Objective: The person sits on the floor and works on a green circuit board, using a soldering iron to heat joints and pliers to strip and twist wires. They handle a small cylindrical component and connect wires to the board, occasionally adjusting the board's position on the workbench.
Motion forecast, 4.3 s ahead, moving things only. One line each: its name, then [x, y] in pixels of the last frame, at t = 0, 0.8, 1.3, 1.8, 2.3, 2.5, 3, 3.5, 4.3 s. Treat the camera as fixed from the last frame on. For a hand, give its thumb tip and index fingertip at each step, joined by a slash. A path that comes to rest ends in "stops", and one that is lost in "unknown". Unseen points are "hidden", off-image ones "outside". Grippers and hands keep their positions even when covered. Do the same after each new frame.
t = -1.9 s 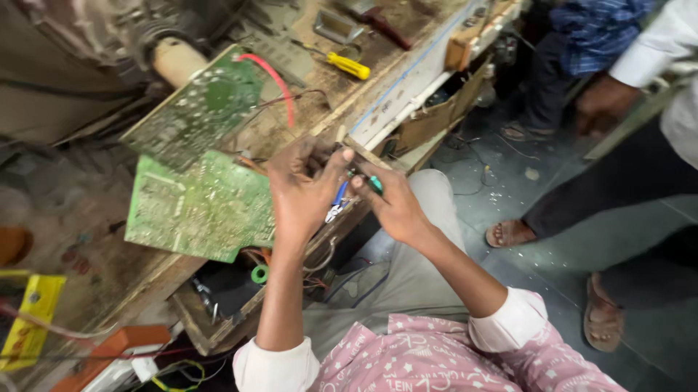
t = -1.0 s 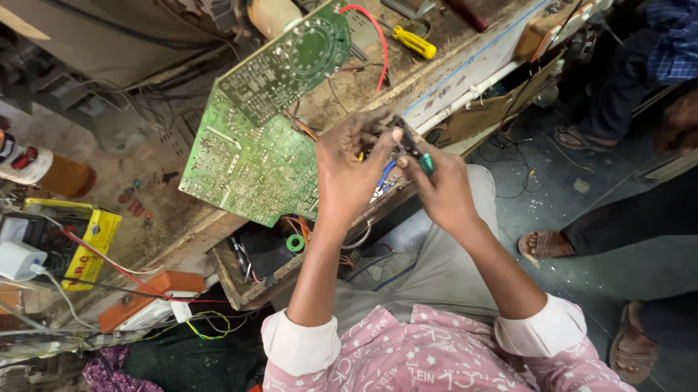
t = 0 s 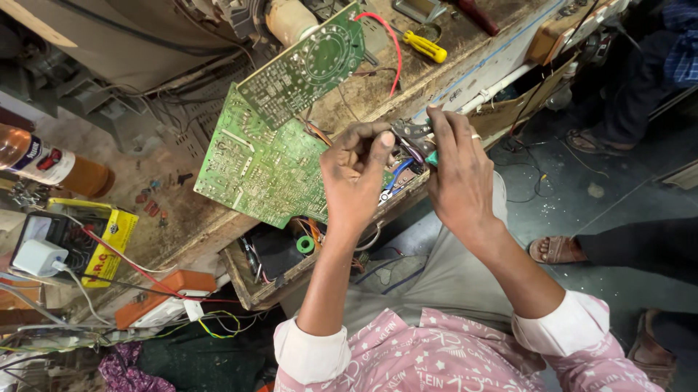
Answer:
green-handled wire cutters: [421, 146] [411, 150] [416, 148] [431, 147] [399, 167] stops
small round flux tin: hidden [420, 47] [420, 47] [420, 47] [420, 47] [421, 48] [425, 52] [389, 144] [383, 148]
small component with wire leads: [389, 130] [377, 139] [371, 147] [365, 155] [346, 117] [352, 123] [365, 136] [377, 148] [371, 144]
left hand: [389, 136]/[388, 129] [378, 147]/[377, 139] [401, 160]/[385, 152] [375, 157]/[364, 163] [383, 153]/[380, 150] [381, 144]/[387, 139] [379, 152]/[377, 142] [374, 150]/[370, 147] [369, 146]/[367, 144]
right hand: [443, 165]/[435, 105] [435, 156]/[429, 130] [435, 159]/[433, 135] [429, 163]/[431, 157] [422, 126]/[429, 108] [436, 33]/[439, 25] [422, 65]/[444, 10] [400, 163]/[424, 109] [394, 167]/[415, 122]

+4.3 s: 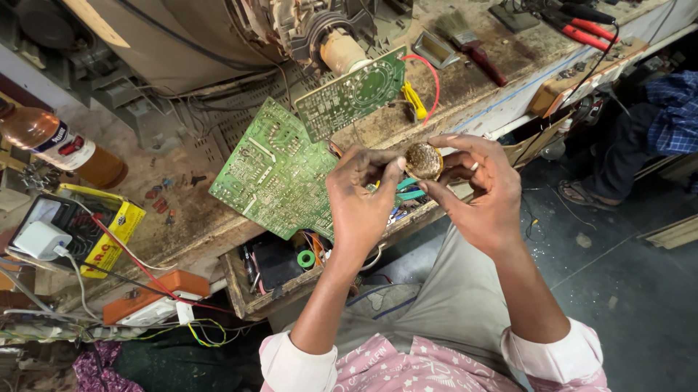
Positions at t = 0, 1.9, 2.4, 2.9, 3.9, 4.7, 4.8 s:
small round flux tin: [422, 161] [424, 86] stops
black-handled soldering iron: hidden hidden [546, 89] [550, 91] [532, 97] stops
small component with wire leads: [401, 159] [383, 152] [380, 155] stops
left hand: [399, 161]/[397, 159] [382, 160]/[378, 156] [382, 164]/[376, 158] [381, 166]/[374, 159] stops

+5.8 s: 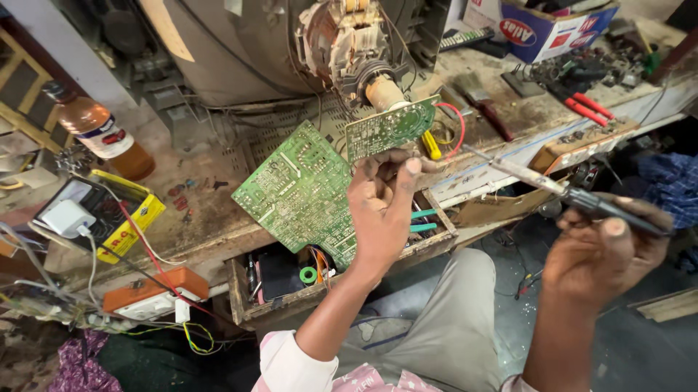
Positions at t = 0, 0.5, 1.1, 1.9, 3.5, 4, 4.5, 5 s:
black-handled soldering iron: [567, 193] [540, 180] [525, 171] [529, 176] [644, 132] [648, 74] hidden hidden
small component with wire leads: [414, 156] [419, 137] [418, 134] [420, 130] hidden hidden hidden hidden
left hand: [414, 165]/[410, 160] [416, 148]/[416, 147] [418, 145]/[415, 146] [419, 140]/[416, 142] [418, 140]/[416, 140] [412, 143]/[407, 140] [407, 162]/[403, 145] [473, 281]/[472, 240]
right hand: [613, 217]/[625, 214] [585, 210]/[599, 194] [569, 199]/[584, 182] [570, 204]/[588, 190] [678, 155]/[695, 154] [658, 39]/[667, 47] [550, 93]/[551, 95] [465, 248]/[477, 223]

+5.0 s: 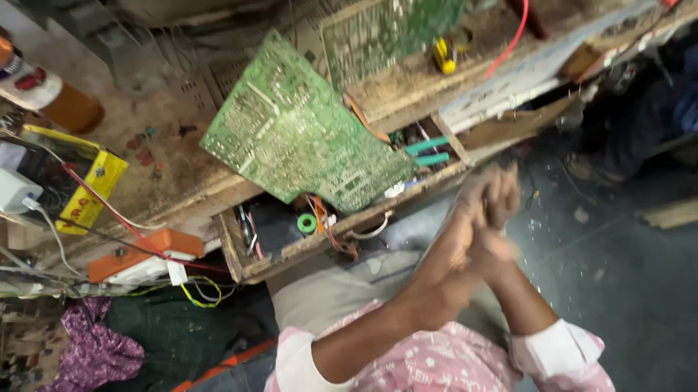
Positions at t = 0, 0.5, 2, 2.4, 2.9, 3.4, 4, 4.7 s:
large green circuit board: [300, 133] [300, 133] [300, 133] [300, 133] [300, 133] [300, 133] [324, 137] [431, 119]
left hand: [491, 236]/[489, 184] [452, 294]/[459, 254] [404, 272]/[402, 264] [368, 283]/[369, 272] [286, 295]/[279, 285] [258, 230]/[231, 206] [312, 225]/[302, 201] [434, 244]/[408, 202]
right hand: [477, 188]/[491, 157] [521, 229]/[531, 186] unknown

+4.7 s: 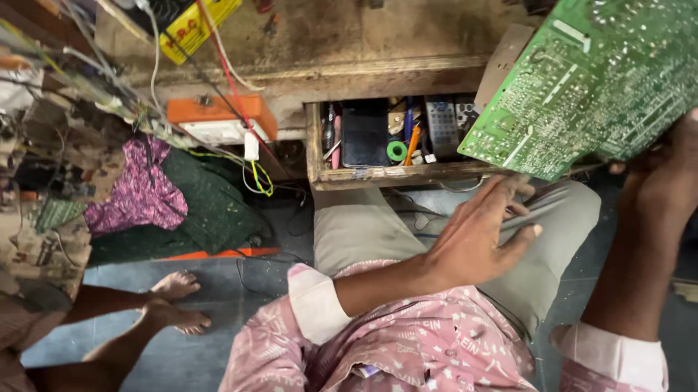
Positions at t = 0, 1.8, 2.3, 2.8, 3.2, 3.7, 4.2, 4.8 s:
large green circuit board: [594, 87] hidden hidden hidden [554, 116] [554, 91] [552, 59] [567, 56]
thin black cable: hidden [269, 275] [283, 294] [232, 271] [270, 197] [317, 185] [365, 174] [352, 131]
left hand: [530, 231]/[522, 173] [303, 232]/[298, 226] [315, 301]/[318, 297] [339, 278]/[337, 269] [391, 204]/[380, 171] [436, 159]/[396, 99] [420, 112]/[403, 74] [430, 76]/[413, 28]

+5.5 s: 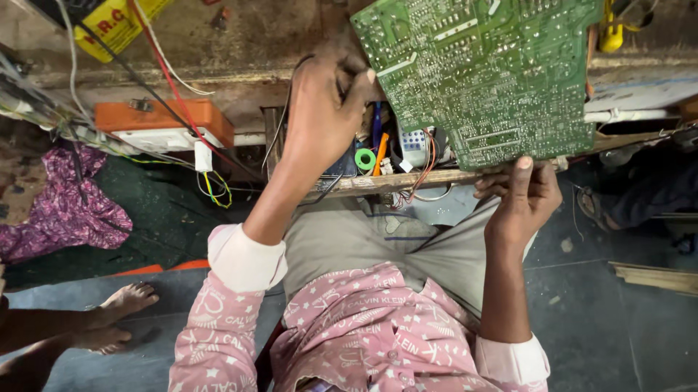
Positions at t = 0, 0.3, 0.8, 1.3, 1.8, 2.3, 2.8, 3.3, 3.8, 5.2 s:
thin black cable: [284, 120] [419, 235] [491, 265] [480, 322] [457, 361] [415, 374] [416, 379] [445, 370] [485, 317] [427, 272]
left hand: [369, 78]/[357, 76] [410, 215]/[418, 153] [368, 221]/[368, 193] [327, 232]/[323, 217] [379, 277]/[387, 247] [401, 238]/[413, 231] [420, 266]/[409, 281] [434, 293]/[434, 281] [455, 255]/[459, 246] [347, 79]/[340, 64]
right hand: [526, 159]/[513, 167] [473, 251]/[466, 244] [689, 336]/[644, 319] outside/[671, 325] [684, 327]/[628, 321] outside/[526, 389] [537, 351]/[502, 347] [467, 260]/[459, 237] [463, 265]/[469, 234] unknown

